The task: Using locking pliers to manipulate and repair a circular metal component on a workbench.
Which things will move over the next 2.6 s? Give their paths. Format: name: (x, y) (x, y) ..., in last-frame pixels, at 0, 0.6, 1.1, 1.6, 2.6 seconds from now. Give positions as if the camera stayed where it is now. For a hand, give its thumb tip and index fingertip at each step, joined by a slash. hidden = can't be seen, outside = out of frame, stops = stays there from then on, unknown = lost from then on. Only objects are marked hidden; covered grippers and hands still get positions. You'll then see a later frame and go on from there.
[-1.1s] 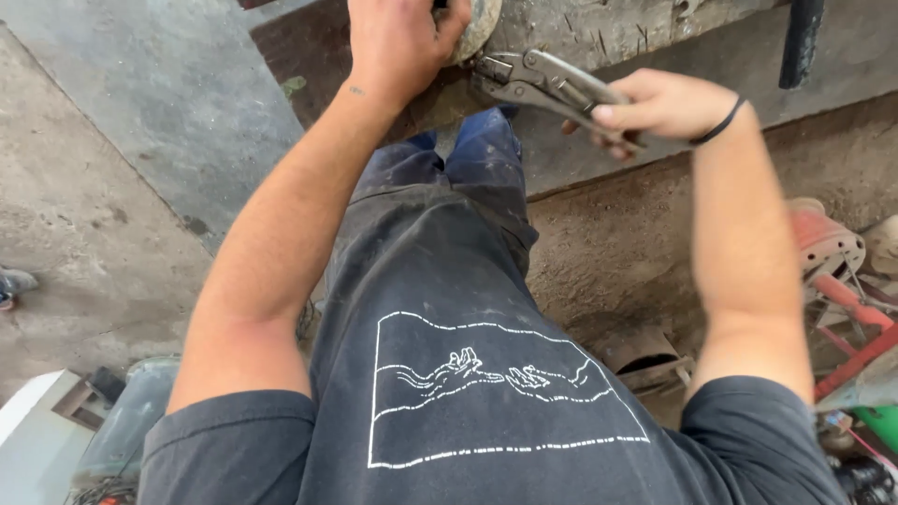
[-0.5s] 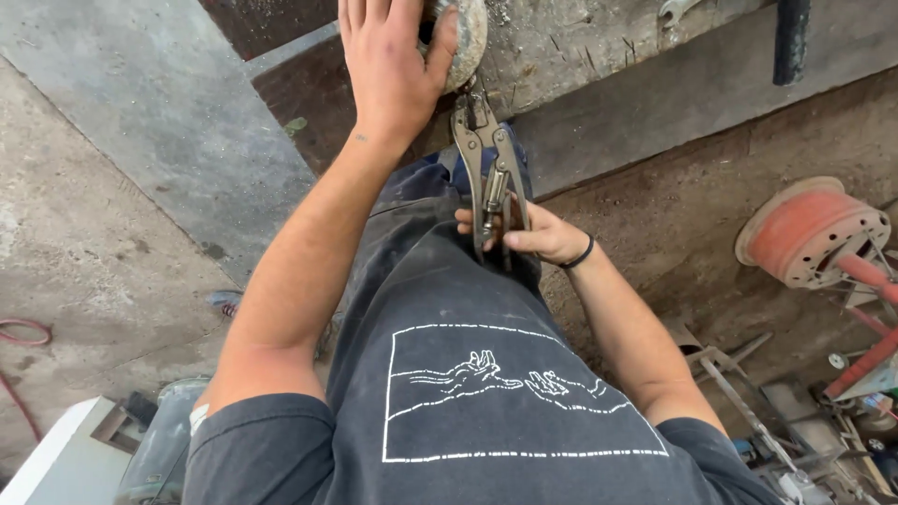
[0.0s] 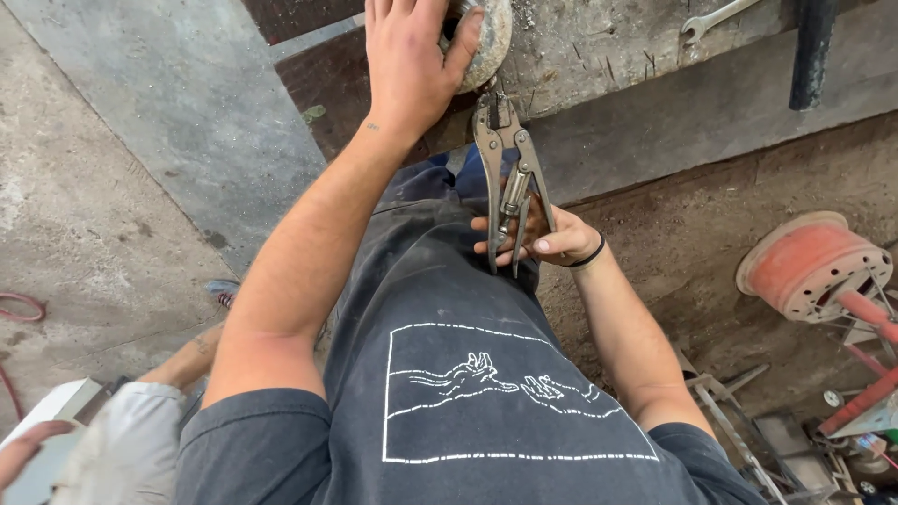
metal locking pliers: (508, 175) (505, 170) (507, 166) (515, 158) (554, 131)
left hand: (475, 14)/outside (472, 12)/outside (474, 11)/outside (479, 9)/outside outside
right hand: (536, 248)/(491, 204) (534, 236)/(490, 194) (543, 229)/(500, 175) (529, 193)/(498, 200) (593, 160)/(595, 173)

